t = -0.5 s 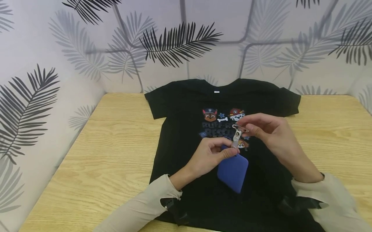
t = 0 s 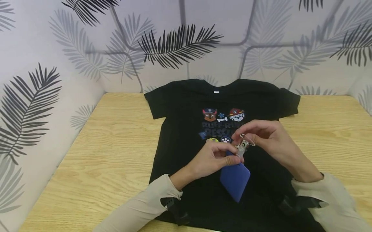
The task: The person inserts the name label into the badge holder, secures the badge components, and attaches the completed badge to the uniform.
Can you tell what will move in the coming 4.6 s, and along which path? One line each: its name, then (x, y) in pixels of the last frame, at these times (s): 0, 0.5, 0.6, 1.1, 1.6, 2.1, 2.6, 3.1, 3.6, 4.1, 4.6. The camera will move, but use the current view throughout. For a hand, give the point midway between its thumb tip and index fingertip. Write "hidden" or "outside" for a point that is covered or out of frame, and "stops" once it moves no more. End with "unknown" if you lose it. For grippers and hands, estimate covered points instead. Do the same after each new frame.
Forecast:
blue badge holder with metal pin clip: (235, 177) (245, 155) (244, 154) (242, 157) (239, 171) (240, 173) (236, 173) (236, 170) (248, 155) (256, 143) (251, 134)
left hand: (237, 156) (241, 134) (239, 129) (231, 126) (234, 133) (236, 134) (232, 132) (233, 131) (241, 120) (249, 110) (242, 103)
right hand: (236, 132) (247, 121) (247, 120) (244, 123) (244, 134) (244, 136) (241, 136) (242, 135) (251, 122) (257, 111) (257, 109)

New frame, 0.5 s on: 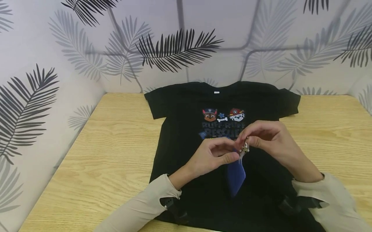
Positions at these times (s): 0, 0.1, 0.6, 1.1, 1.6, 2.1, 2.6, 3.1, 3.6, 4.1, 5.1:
blue badge holder with metal pin clip: (235, 174) (234, 173) (231, 176) (228, 190) (229, 193) (224, 192) (225, 188) (241, 172) (252, 159) (249, 147) (247, 154)
left hand: (235, 150) (233, 144) (223, 141) (225, 149) (228, 150) (224, 147) (226, 146) (237, 134) (248, 122) (242, 113) (241, 122)
right hand: (240, 138) (240, 137) (236, 140) (237, 151) (237, 153) (233, 153) (234, 152) (246, 138) (255, 124) (258, 120) (251, 124)

